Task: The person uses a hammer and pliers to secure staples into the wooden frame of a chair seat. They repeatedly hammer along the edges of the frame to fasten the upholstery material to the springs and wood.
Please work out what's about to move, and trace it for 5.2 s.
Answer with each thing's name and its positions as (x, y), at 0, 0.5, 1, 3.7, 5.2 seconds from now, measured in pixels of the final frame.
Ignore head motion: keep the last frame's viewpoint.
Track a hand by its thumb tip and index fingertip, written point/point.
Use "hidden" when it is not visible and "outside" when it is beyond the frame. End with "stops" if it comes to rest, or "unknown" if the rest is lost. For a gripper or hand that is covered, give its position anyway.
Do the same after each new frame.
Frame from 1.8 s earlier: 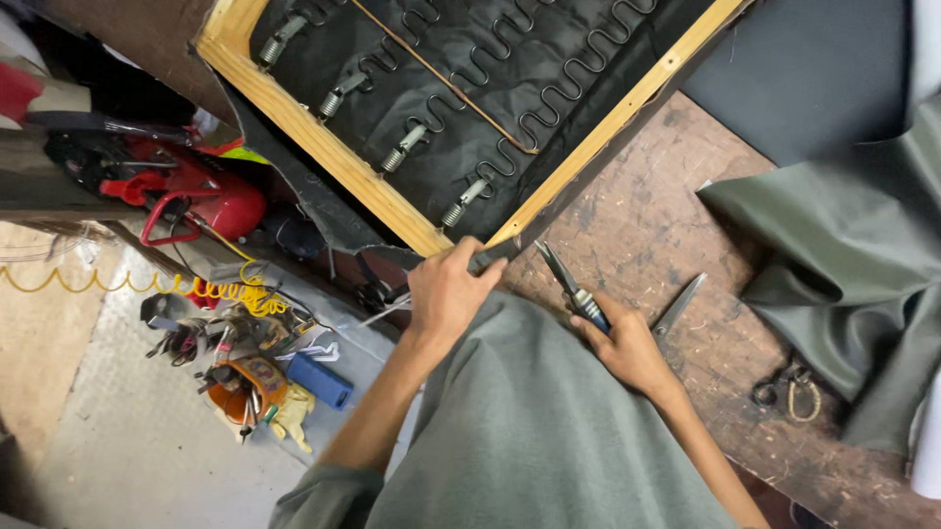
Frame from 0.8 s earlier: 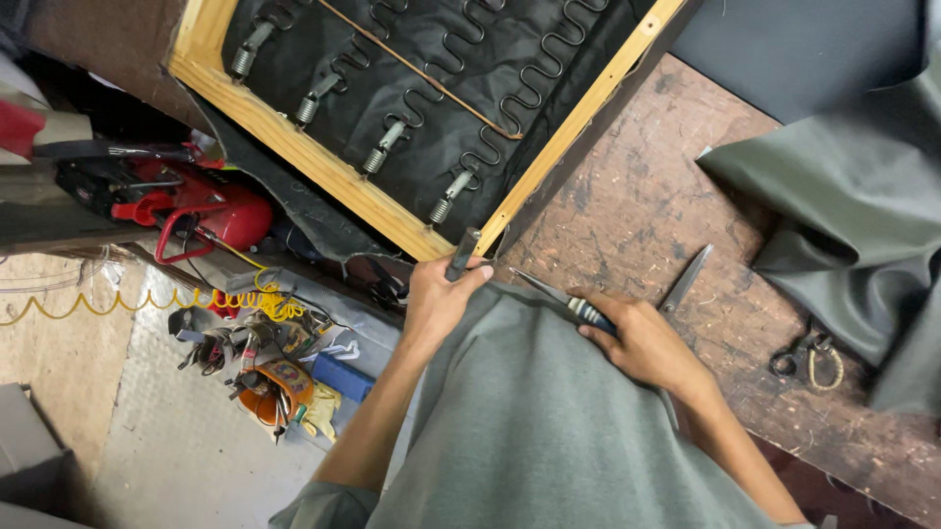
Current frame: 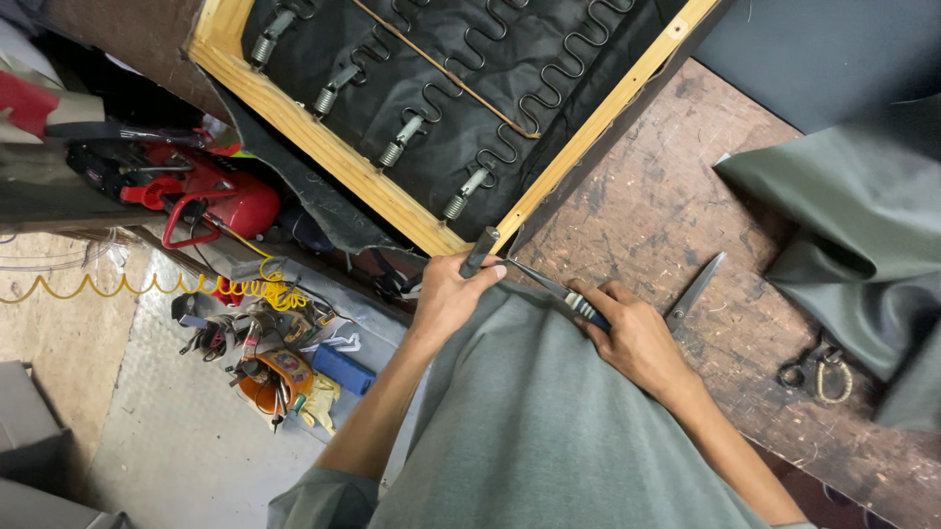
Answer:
blue-handled needle-nose pliers: (572, 298) (652, 308) (647, 296) hidden (592, 320)
dark-handled screwdriver: (466, 272) (471, 274) (484, 275) hidden (569, 210)
wooden seat frame with springs: (470, 44) (470, 44) (470, 44) (423, 40) (513, 27)
left hand: (500, 271)/(496, 262) (503, 270)/(493, 259) (508, 273)/(503, 252) (630, 227)/(603, 212) (608, 222)/(578, 215)
right hand: (577, 320)/(569, 282) (666, 346)/(662, 299) (644, 345)/(633, 316) (577, 234)/(588, 223) (576, 341)/(597, 304)

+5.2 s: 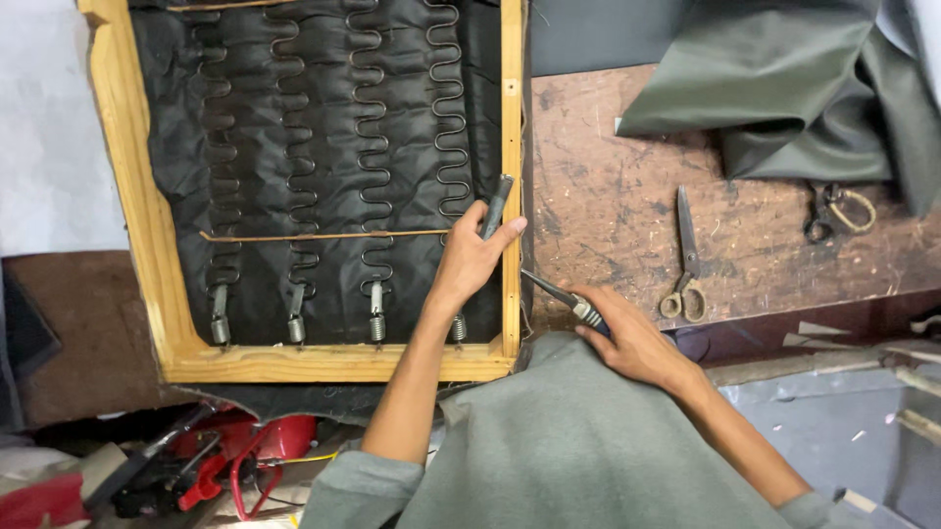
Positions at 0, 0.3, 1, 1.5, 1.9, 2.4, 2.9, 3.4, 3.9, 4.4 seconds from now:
blue-handled needle-nose pliers: (576, 304) (568, 302) (566, 300) (561, 287) (594, 304) (605, 319) (586, 322) (576, 325) stops
dark-handled screwdriver: (487, 235) (486, 234) (490, 232) (488, 237) (487, 238) (481, 241) (492, 309) stops
left hand: (523, 221)/(497, 232) (522, 222)/(495, 231) (522, 222)/(494, 232) (525, 225)/(498, 234) (523, 226)/(495, 235) (529, 244)/(488, 233) (535, 318)/(491, 312) (521, 313)/(494, 300) stops
right hand: (577, 331)/(569, 288) (555, 319)/(569, 317) (547, 320)/(555, 318) (569, 295)/(565, 277) (593, 336)/(609, 342) (598, 343)/(588, 310) (577, 342)/(564, 307) (561, 345)/(545, 313) stops

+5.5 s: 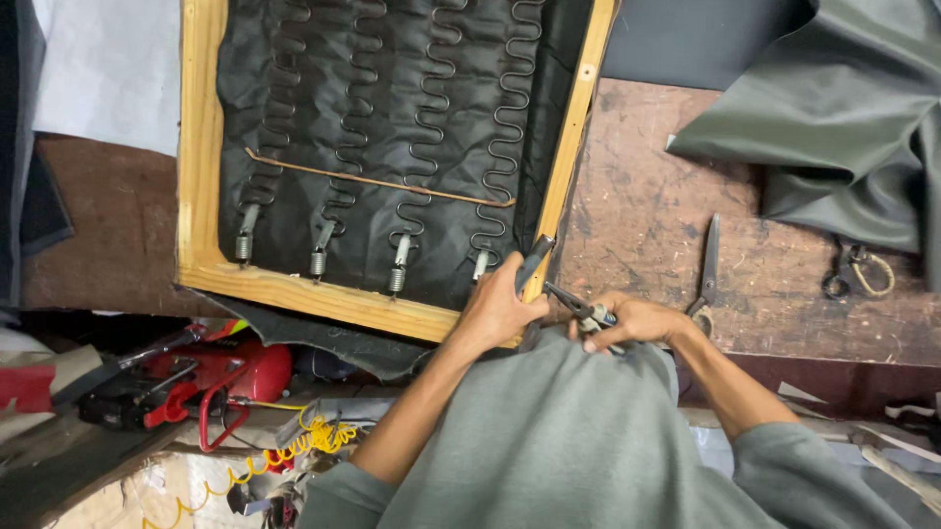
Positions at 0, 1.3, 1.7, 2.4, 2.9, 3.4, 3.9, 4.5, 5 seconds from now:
blue-handled needle-nose pliers: (588, 314) (646, 320) (655, 303) (609, 268) (602, 269) (576, 266) (545, 276) (505, 253) (520, 243)
dark-handled screwdriver: (518, 284) (504, 287) (516, 212) (529, 199) (521, 203) (509, 202) (503, 209) (473, 202) (490, 196)
wooden seat frame with springs: (391, 106) (383, 81) stops
left hand: (544, 297)/(516, 278) (545, 305)/(508, 286) (552, 193)/(524, 201) (562, 207)/(529, 202) (563, 204)/(531, 208) (552, 206)/(524, 200) (540, 207)/(527, 203) (495, 186)/(470, 203) (513, 203)/(492, 181)
right hand: (585, 352)/(574, 341) (625, 316)/(632, 306) (629, 312)/(644, 291) (596, 287)/(588, 268) (597, 283)/(572, 267) (574, 276)/(550, 265) (533, 243)/(529, 239) (489, 230)/(484, 231) (528, 239)/(515, 231)

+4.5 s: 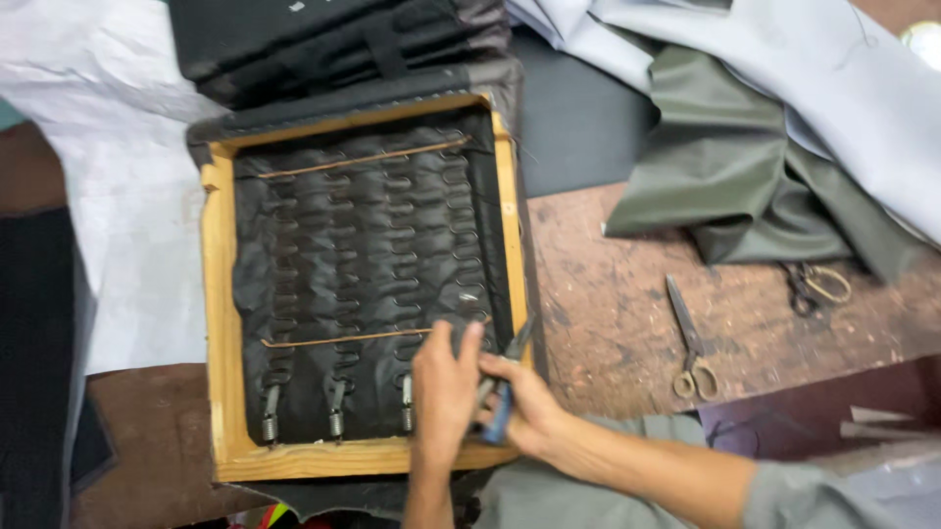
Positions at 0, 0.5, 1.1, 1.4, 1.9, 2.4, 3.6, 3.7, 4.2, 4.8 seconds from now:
blue-handled needle-nose pliers: (503, 375) (512, 362) (516, 369) (518, 372) (522, 379) (503, 333) (532, 332) (596, 340) (644, 359) (803, 332)
dark-handled screwdriver: (460, 341) (469, 335) (545, 344) (537, 363) (532, 350) (597, 356) (630, 349) (613, 350) (610, 364) (565, 268)
left hand: (474, 324)/(459, 342) (488, 336)/(467, 323) (544, 386)/(565, 350) (539, 419)/(532, 355) (529, 420)/(510, 336) (486, 349)/(472, 337) (544, 366)/(532, 340) (606, 376)/(594, 332) (604, 378)/(605, 332) (559, 273)/(575, 257)
right hand: (484, 358)/(479, 360) (517, 357)/(505, 353) (553, 318)/(530, 333) (533, 336)/(514, 345) (538, 334)/(522, 354) (594, 324)/(571, 333) (617, 358)/(627, 309) (624, 355)/(601, 341) (635, 374)/(614, 369) (780, 326)/(762, 335)

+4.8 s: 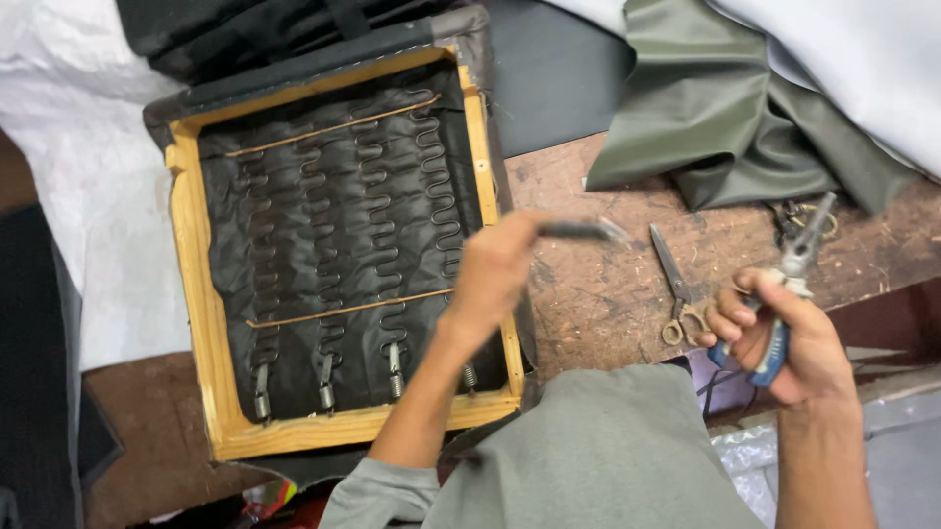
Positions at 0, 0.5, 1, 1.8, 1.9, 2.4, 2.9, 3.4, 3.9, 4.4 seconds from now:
blue-handled needle-nose pliers: (787, 279) (581, 295) (546, 265) (526, 274) (516, 280) (531, 261) (578, 259) (644, 292) (538, 241) (531, 236)
dark-handled screwdriver: (538, 229) (443, 210) (486, 238) (485, 247) (478, 249) (474, 247) (452, 210) (444, 158) (468, 166) (477, 163)
left hand: (532, 235)/(547, 217) (449, 199)/(459, 197) (479, 219)/(486, 210) (478, 226)/(481, 217) (476, 230)/(476, 221) (473, 225)/(476, 216) (458, 205)/(464, 194) (469, 154)/(480, 146) (504, 182)/(482, 178) (503, 193)/(489, 185)
right hand: (763, 275)/(744, 286) (576, 303)/(553, 290) (547, 277)/(516, 273) (508, 262)/(504, 268) (502, 275)/(501, 284) (503, 252)/(499, 262) (562, 263)/(568, 257) (623, 302)/(624, 286) (535, 248)/(517, 247) (529, 231)/(509, 239)

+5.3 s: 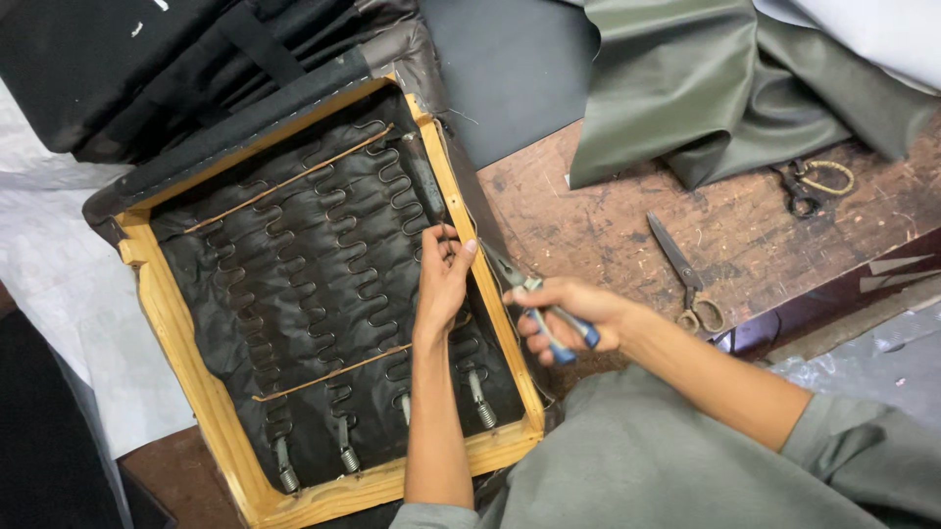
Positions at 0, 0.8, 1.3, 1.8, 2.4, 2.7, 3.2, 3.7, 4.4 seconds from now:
blue-handled needle-nose pliers: (528, 289) (619, 311) (623, 283) (522, 263) (601, 210) (642, 225) (537, 294) (526, 292) (527, 295)
dark-handled screwdriver: (441, 215) (461, 191) (478, 200) (465, 194) (405, 212) (385, 240) (456, 216) (438, 186) (446, 201)
left hand: (471, 243)/(458, 233) (475, 194)/(487, 197) (484, 208)/(492, 205) (462, 223)/(479, 201) (434, 219)/(447, 215) (408, 239)/(423, 232) (474, 222)/(482, 220) (464, 202)/(451, 207) (485, 228)/(466, 228)
right hand: (516, 297)/(507, 305) (609, 331)/(597, 305) (623, 348)/(624, 245) (555, 294)/(507, 211) (618, 270)/(601, 167) (641, 295)/(643, 199) (546, 322)/(531, 309) (538, 312)/(524, 303) (542, 317)/(527, 300)

